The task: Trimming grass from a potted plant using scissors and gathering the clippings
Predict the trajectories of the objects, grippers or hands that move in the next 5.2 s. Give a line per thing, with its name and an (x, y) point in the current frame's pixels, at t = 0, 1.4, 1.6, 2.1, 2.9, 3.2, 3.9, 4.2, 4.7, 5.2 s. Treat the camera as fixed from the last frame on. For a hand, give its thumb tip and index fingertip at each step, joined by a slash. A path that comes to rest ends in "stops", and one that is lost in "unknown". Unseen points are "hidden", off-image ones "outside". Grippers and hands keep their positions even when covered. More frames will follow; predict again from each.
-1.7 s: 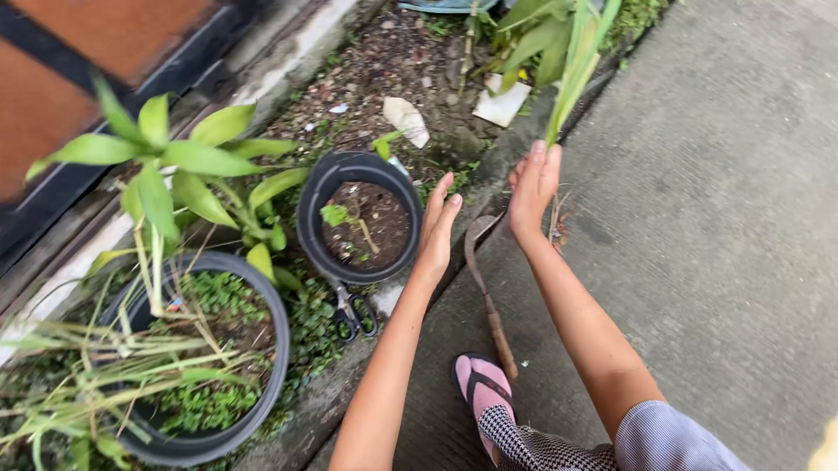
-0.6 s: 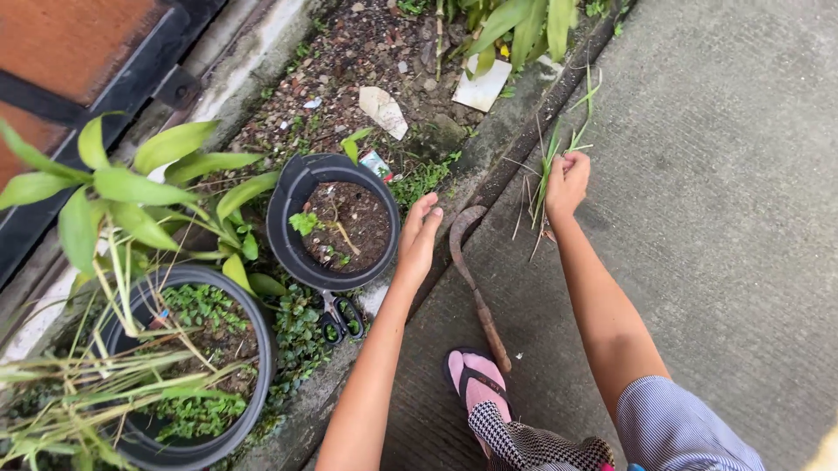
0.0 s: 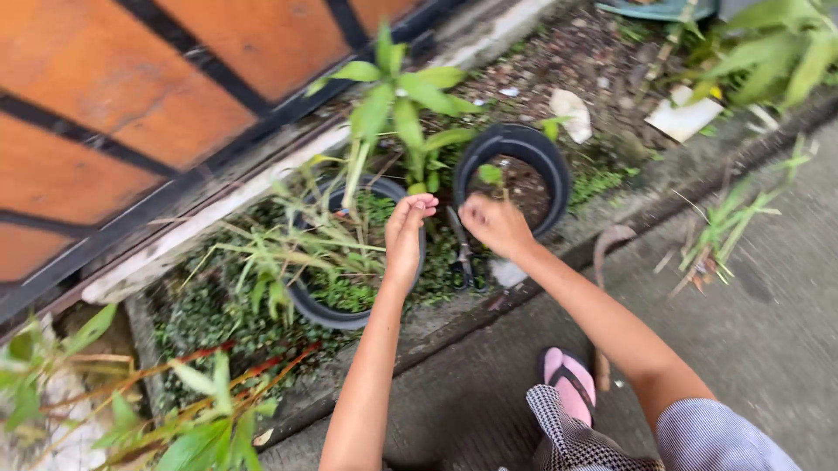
black-handled scissors: (462, 251) (469, 261) (464, 262) (469, 242) (413, 220) (400, 225) (385, 240) (387, 241) (417, 220) (430, 222)
left hand: (421, 202)/(432, 197) (343, 278)/(329, 255) (351, 270)/(341, 256) (340, 269)/(343, 265) (314, 266)/(313, 261) (313, 263)/(312, 257) (313, 261)/(310, 253) (311, 263)/(308, 253) (309, 260)/(309, 252) (353, 270)/(360, 266)
right hand: (464, 215)/(470, 218) (453, 271)/(474, 261) (442, 267)/(464, 273) (466, 263)/(479, 268) (430, 240)/(424, 215) (418, 242)/(407, 221) (407, 252)/(398, 235) (410, 248)/(398, 235) (436, 235)/(435, 219) (451, 230)/(452, 218)

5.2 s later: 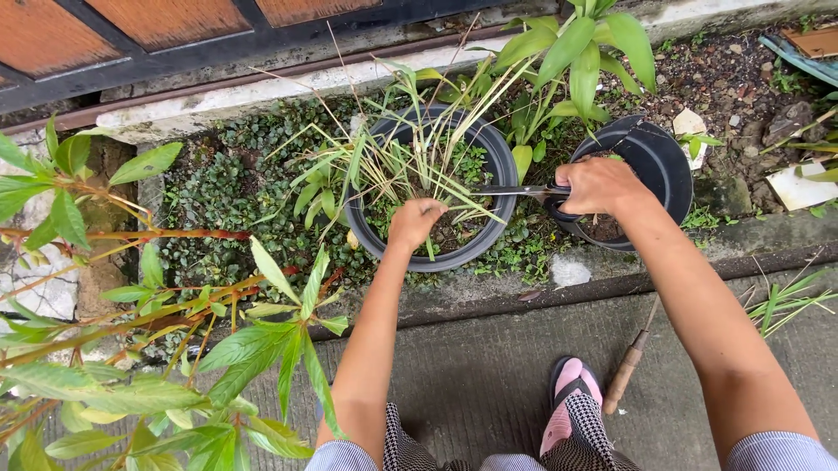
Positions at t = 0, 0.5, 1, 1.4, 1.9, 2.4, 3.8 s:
black-handled scissors: (534, 191) (523, 188) (500, 197) (488, 203) (486, 202) (486, 207) (510, 196)
left hand: (438, 210)/(443, 209) (440, 202)/(437, 193) (434, 201)/(440, 197) (431, 204)/(439, 201) (431, 203)/(438, 202) (430, 206)/(437, 206) (367, 201)/(356, 225)
right hand: (569, 209)/(573, 196) (555, 204)/(556, 193) (530, 210)/(530, 198) (525, 213)/(521, 201) (521, 211)/(513, 199) (525, 212)/(515, 207) (552, 208)/(552, 197)

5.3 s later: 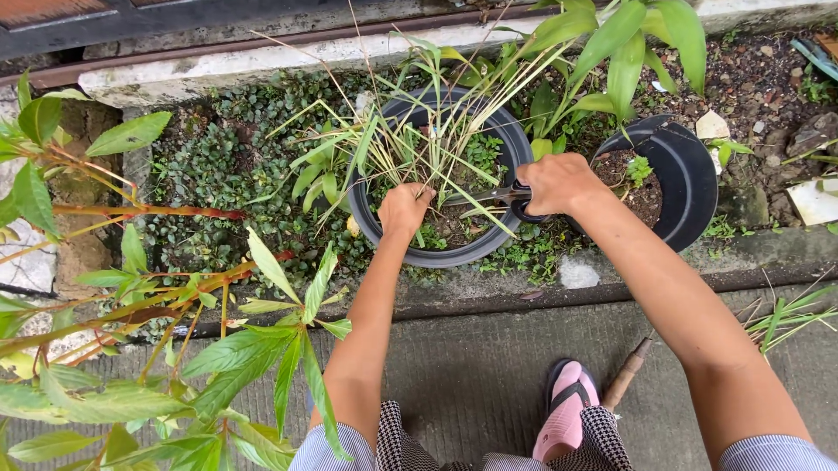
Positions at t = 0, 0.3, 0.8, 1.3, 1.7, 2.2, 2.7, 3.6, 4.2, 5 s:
black-handled scissors: (500, 195) (498, 197) (498, 199) (502, 201) (501, 204) (498, 207) (497, 208) (492, 204) (491, 203) (519, 187)
left hand: (432, 196)/(435, 199) (436, 194)/(440, 197) (432, 192)/(437, 196) (430, 191)/(433, 193) (432, 191)/(433, 193) (438, 191)/(439, 195) (435, 191)/(438, 194) (436, 192)/(438, 197) (439, 195)/(441, 199) (420, 175)/(425, 192)
right hand: (539, 212)/(532, 192) (535, 210)/(529, 194) (529, 210)/(523, 198) (536, 212)/(534, 207) (539, 215)/(540, 210) (529, 221)/(530, 217) (528, 220)/(530, 218) (526, 219)/(525, 213) (525, 216)/(522, 203) (562, 209)/(558, 199)

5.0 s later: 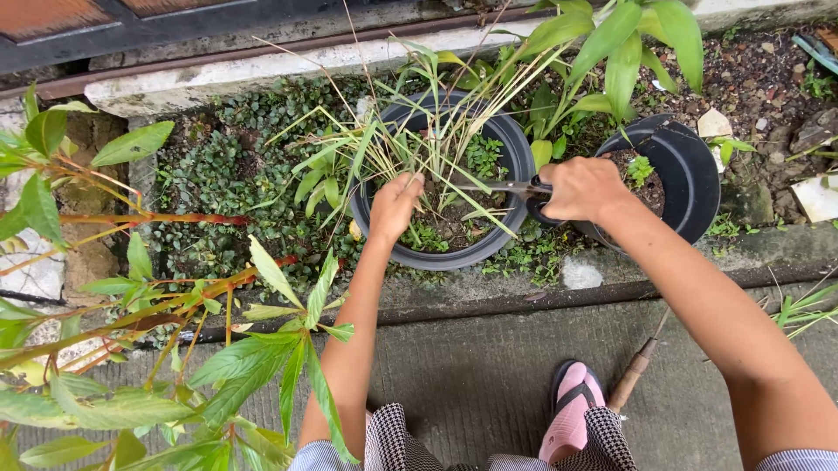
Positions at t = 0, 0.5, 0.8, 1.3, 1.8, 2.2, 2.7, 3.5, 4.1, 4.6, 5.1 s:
black-handled scissors: (519, 188) (553, 191) (587, 187) (593, 194) (568, 213) (556, 219) (542, 223) (552, 233) stops
thin bunch of dry and green grass stalks: (393, 164) (388, 195) (416, 194) (429, 195) (428, 193) (438, 197) (494, 154) (697, 159) (829, 176) outside (832, 362)
left hand: (420, 178)/(426, 194) (414, 199)/(413, 219) (419, 214)/(415, 219) (417, 214)/(424, 213) (417, 215)/(420, 213) (448, 208)/(448, 211) (515, 143)/(529, 150) (682, 172)/(672, 183) (817, 213)/(785, 181) outside outside/(837, 266)
right hand: (562, 209)/(558, 199) (552, 218)/(567, 213) (573, 214)/(576, 217) (574, 217)/(578, 223) (544, 225)/(552, 235) (539, 228)/(554, 234) (534, 236)/(552, 232) (668, 165)/(669, 135) (776, 168)/(748, 167) outside outside/(820, 353)

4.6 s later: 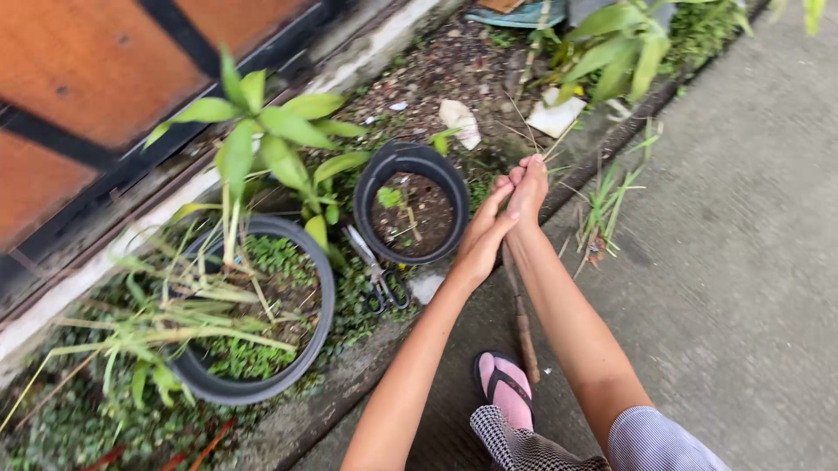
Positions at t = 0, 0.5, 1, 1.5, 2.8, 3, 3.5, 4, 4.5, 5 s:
black-handled scissors: (376, 275) (376, 275) (376, 275) (376, 275) (366, 271) (367, 275) (329, 291) (314, 290) (284, 287) (268, 294)
thin bunch of dry and green grass stalks: (534, 152) (635, 229) (630, 214) (655, 224) hidden hidden hidden hidden hidden hidden
left hand: (519, 210)/(513, 184) (536, 207)/(534, 192) (511, 210)/(507, 200) (435, 218)/(441, 206) (143, 396)/(152, 391) (147, 394)/(155, 387) (203, 354)/(202, 344) (225, 324)/(222, 325) (174, 339)/(177, 338) (179, 351)/(167, 336)
right hand: (539, 159)/(523, 163) (643, 219)/(628, 225) (614, 219)/(642, 238) (606, 175)/(610, 184) (363, 306)/(386, 287) (360, 303)/(390, 282) (324, 322)/(333, 319) (335, 328)/(340, 297) (311, 298)/(305, 280) (293, 303)/(288, 286)

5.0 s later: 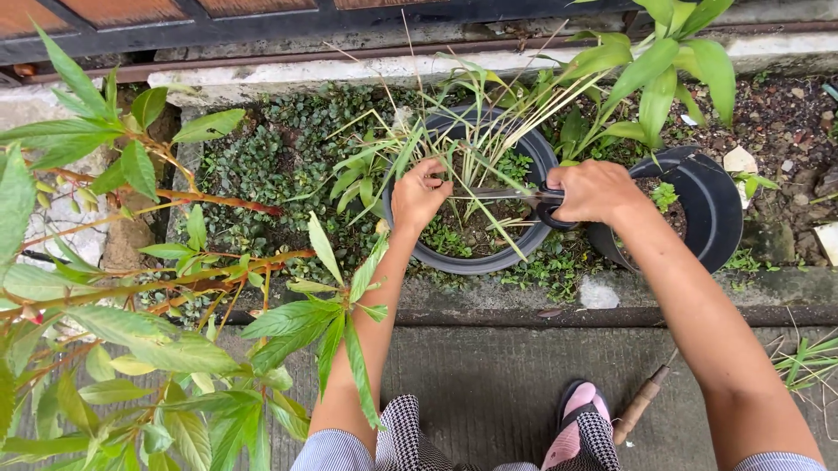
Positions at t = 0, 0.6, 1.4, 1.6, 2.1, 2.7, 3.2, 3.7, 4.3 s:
black-handled scissors: (530, 195) (511, 189) (491, 197) (487, 195) (482, 198) (483, 197) (510, 196) (535, 194) (516, 204)
left hand: (453, 184)/(446, 165) (441, 198)/(441, 194) (430, 199)/(431, 201) (431, 202)/(432, 203) (435, 202)/(436, 201) (441, 199)/(443, 199) (431, 192)/(433, 190) (433, 200)/(436, 205) (436, 212)/(435, 203)
right hand: (562, 219)/(561, 202) (557, 193)/(543, 176) (542, 207)/(524, 185) (538, 204)/(523, 183) (525, 209)/(514, 192) (523, 201)/(517, 186) (548, 208)/(545, 201) (554, 203)/(571, 193) (539, 207)/(552, 206)

